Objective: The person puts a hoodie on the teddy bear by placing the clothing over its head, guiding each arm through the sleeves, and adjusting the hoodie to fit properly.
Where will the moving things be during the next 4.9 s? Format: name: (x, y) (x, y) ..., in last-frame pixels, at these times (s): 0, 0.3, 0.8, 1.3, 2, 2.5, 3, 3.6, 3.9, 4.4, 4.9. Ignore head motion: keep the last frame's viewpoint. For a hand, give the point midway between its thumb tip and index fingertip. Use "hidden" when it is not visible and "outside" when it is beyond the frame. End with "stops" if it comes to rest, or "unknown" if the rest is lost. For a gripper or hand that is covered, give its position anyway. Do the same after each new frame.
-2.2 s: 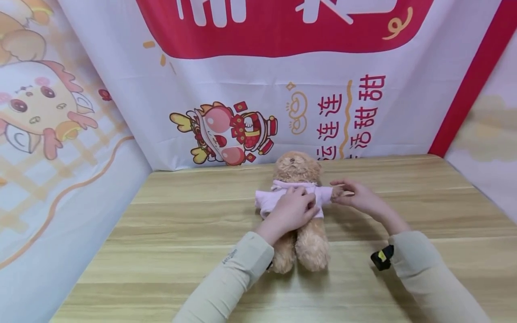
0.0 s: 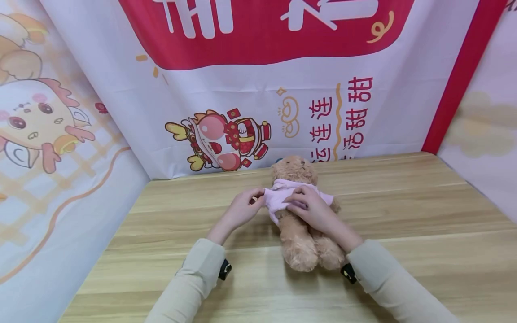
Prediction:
left hand: (264, 195) (263, 196) (263, 200) (264, 201) (262, 195) (265, 200) (249, 193) (257, 193) (255, 195) (248, 194) (246, 194)

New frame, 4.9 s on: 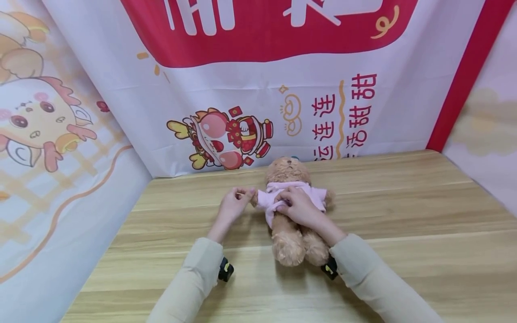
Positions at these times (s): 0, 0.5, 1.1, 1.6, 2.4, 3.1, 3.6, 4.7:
left hand: (248, 193) (250, 194) (245, 194) (261, 202) (255, 210) (256, 192) (255, 193) (256, 199)
right hand: (273, 207) (274, 210) (279, 200) (301, 200) (311, 188) (309, 190) (313, 187) (317, 193)

